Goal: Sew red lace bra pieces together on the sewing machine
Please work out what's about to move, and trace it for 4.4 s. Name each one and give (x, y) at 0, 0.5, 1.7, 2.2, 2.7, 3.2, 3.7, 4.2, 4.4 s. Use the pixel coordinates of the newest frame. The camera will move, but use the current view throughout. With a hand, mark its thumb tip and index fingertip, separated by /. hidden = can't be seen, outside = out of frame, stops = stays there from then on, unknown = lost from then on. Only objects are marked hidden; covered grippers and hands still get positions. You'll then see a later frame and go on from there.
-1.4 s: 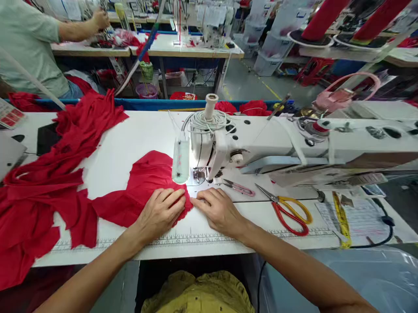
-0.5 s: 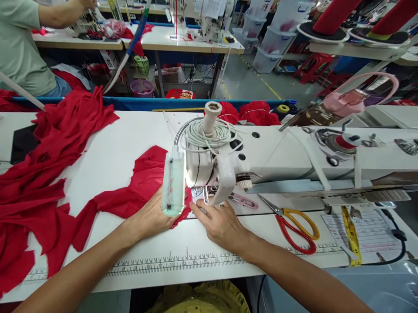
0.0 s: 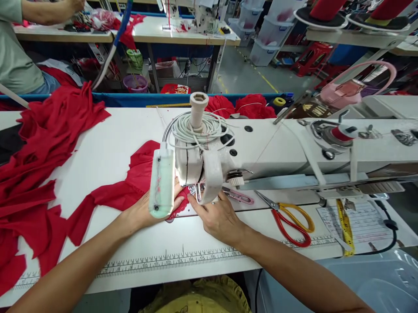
red lace bra: (137, 181) (136, 179) (133, 186) stops
left hand: (179, 197)/(180, 194) (180, 195)/(181, 194) (178, 203)/(188, 202) (177, 203)/(188, 201) (179, 202)/(188, 200) (177, 202)/(188, 201) (174, 202)/(186, 202) (184, 197)/(182, 196) (187, 192)/(182, 194)
right hand: (205, 204)/(189, 194) (205, 206)/(188, 194) (242, 189)/(233, 184) (221, 199)/(203, 189) (217, 200)/(204, 199) (219, 199)/(203, 194) (218, 201)/(204, 200) (235, 196)/(218, 182) (248, 192)/(236, 183)

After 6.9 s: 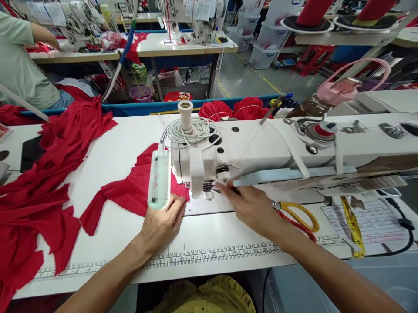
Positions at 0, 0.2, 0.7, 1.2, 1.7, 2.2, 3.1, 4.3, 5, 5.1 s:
left hand: (182, 204)/(186, 201) (183, 204)/(184, 200) (183, 205)/(184, 200) (182, 206)/(184, 201) (183, 206)/(186, 198) (184, 206)/(190, 198) (177, 208)/(190, 198) (177, 201)/(190, 193) (178, 198)/(186, 194) (181, 198)/(185, 194)
right hand: (234, 194)/(219, 187) (218, 198)/(206, 198) (214, 199)/(208, 204) (212, 198)/(208, 205) (212, 199)/(207, 206) (212, 201)/(203, 203) (209, 202)/(208, 209) (207, 197)/(203, 198) (211, 197)/(203, 194) (211, 197)/(202, 194)

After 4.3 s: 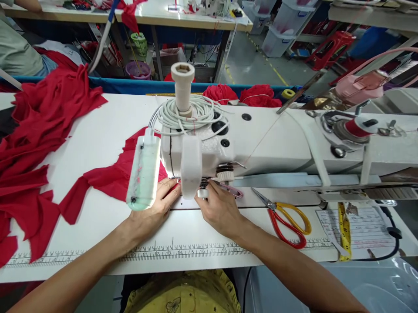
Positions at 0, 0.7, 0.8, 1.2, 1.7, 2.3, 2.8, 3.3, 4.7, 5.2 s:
awl with dark red handle: hidden hidden hidden hidden hidden hidden hidden hidden (197, 198) (196, 215)
left hand: (168, 194)/(183, 186) (170, 191)/(179, 187) (172, 191)/(177, 187) (167, 187)/(173, 185) (175, 185)/(176, 186) (170, 190)/(179, 188) (166, 190)/(176, 192) (166, 190)/(178, 189) (168, 190)/(178, 183) (169, 190)/(176, 186)
right hand: (201, 192)/(197, 192) (204, 192)/(197, 188) (204, 192)/(196, 188) (206, 193)/(197, 188) (202, 194)/(192, 190) (206, 193)/(196, 186) (205, 194)/(193, 188) (206, 196)/(193, 192) (200, 195)/(201, 202) (194, 199)/(199, 206)

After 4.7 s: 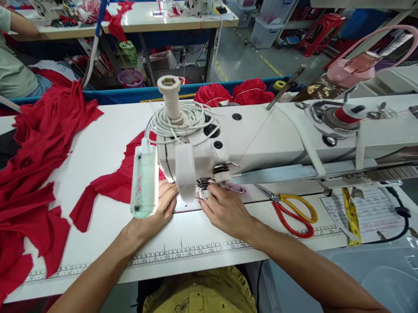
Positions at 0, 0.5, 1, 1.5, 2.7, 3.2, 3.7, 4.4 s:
red lace bra: (124, 178) (122, 178) (124, 177) (121, 177) (183, 225) (180, 223) (181, 220) (182, 220)
awl with dark red handle: (201, 199) (201, 216) hidden hidden (235, 187) stops
left hand: (172, 195)/(180, 186) (173, 194)/(179, 190) (174, 192)/(182, 187) (157, 188)/(162, 183) (175, 228)/(181, 218) (172, 227)/(181, 221) (170, 224)/(181, 208) (178, 224)/(172, 197)
right hand: (203, 196)/(205, 203) (198, 201)/(204, 207) (207, 186)/(199, 182) (227, 171)/(227, 179) (194, 229)/(187, 222) (188, 224)/(183, 218) (188, 220)/(185, 206) (188, 221)/(186, 198)

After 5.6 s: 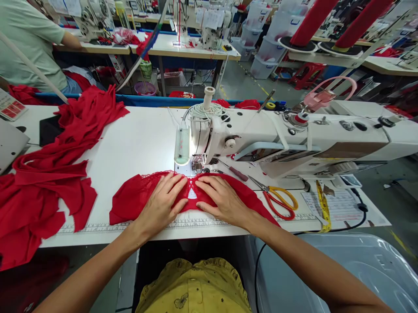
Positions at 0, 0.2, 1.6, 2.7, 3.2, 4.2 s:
left hand: (185, 198)/(188, 180) (183, 196)/(192, 193) (185, 191)/(190, 188) (185, 199)/(184, 177) (185, 200)/(184, 179) (170, 204)/(181, 198)
right hand: (197, 200)/(193, 184) (195, 194)/(189, 191) (196, 191)/(189, 183) (196, 205)/(194, 180) (195, 206)/(192, 179) (210, 209)/(197, 202)

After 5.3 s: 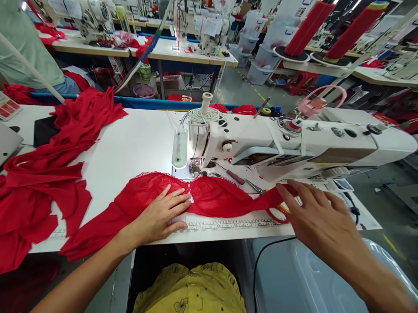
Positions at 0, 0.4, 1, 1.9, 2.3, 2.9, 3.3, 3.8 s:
left hand: (184, 225)/(191, 206) (186, 197)/(187, 196) (185, 202)/(183, 181) (185, 203)/(183, 179) (184, 203)/(187, 184) (183, 202)/(190, 190) (183, 201)/(188, 193) (184, 201)/(186, 183)
right hand: (290, 205)/(271, 188) (191, 194)/(187, 189) (191, 206)/(193, 180) (190, 208)/(193, 181) (191, 208)/(192, 181) (192, 207)/(191, 181) (196, 204)/(193, 190) (196, 205)/(195, 182)

